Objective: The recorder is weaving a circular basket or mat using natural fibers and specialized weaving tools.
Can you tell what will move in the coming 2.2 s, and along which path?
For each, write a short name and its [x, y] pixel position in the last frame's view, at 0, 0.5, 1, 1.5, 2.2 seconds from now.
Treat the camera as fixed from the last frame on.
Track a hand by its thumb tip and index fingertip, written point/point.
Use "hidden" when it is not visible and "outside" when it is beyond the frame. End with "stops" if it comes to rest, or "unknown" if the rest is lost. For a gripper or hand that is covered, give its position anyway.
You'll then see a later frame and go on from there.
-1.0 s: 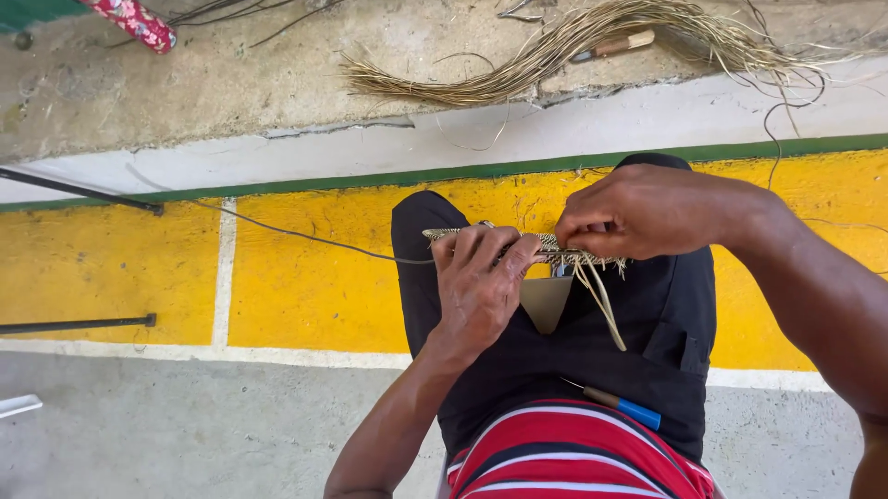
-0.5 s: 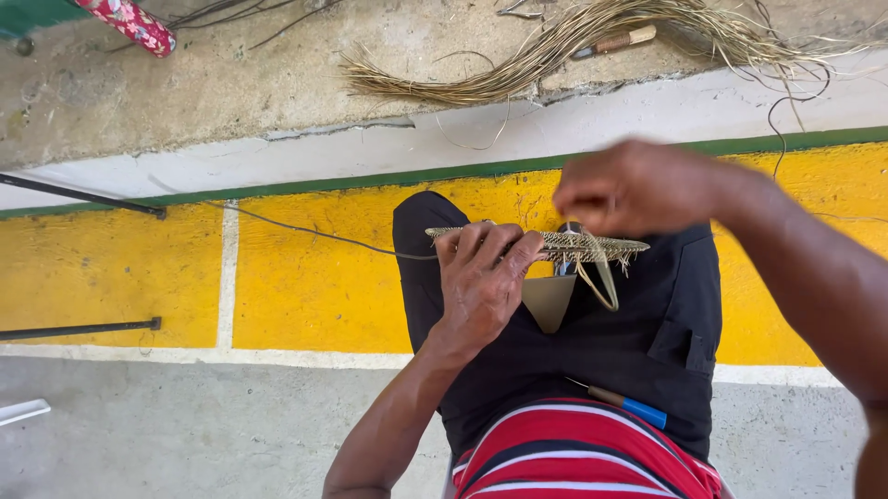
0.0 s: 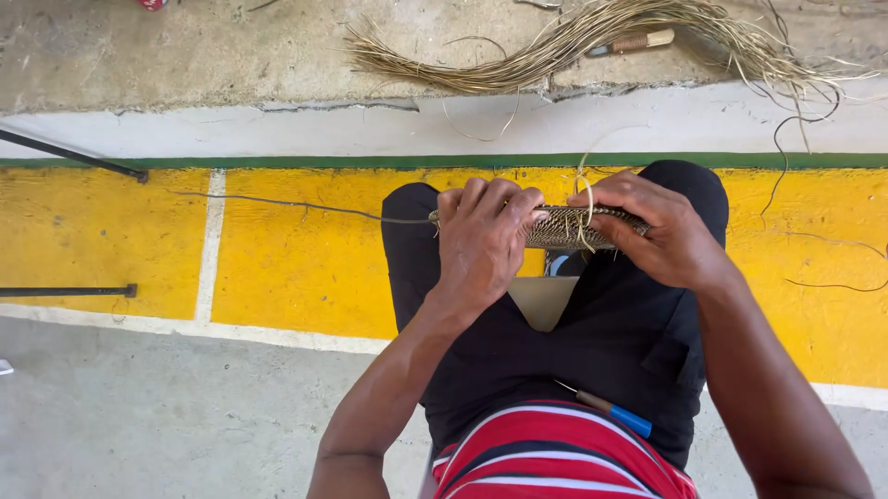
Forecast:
long dark core strand: [326, 208] [328, 134] [400, 104] [422, 65] [366, 181]
pale weaving fiber strand: [587, 191] [587, 196] [606, 166] [630, 148] [630, 152]
left hand: [536, 215]/[537, 195] [494, 188]/[499, 176] [512, 160]/[512, 156] [526, 124]/[534, 112] [580, 181]/[572, 165]
right hand: [593, 231]/[578, 202] [595, 230]/[580, 212] [606, 201]/[594, 182] [620, 192]/[606, 171] [614, 164]/[613, 131]

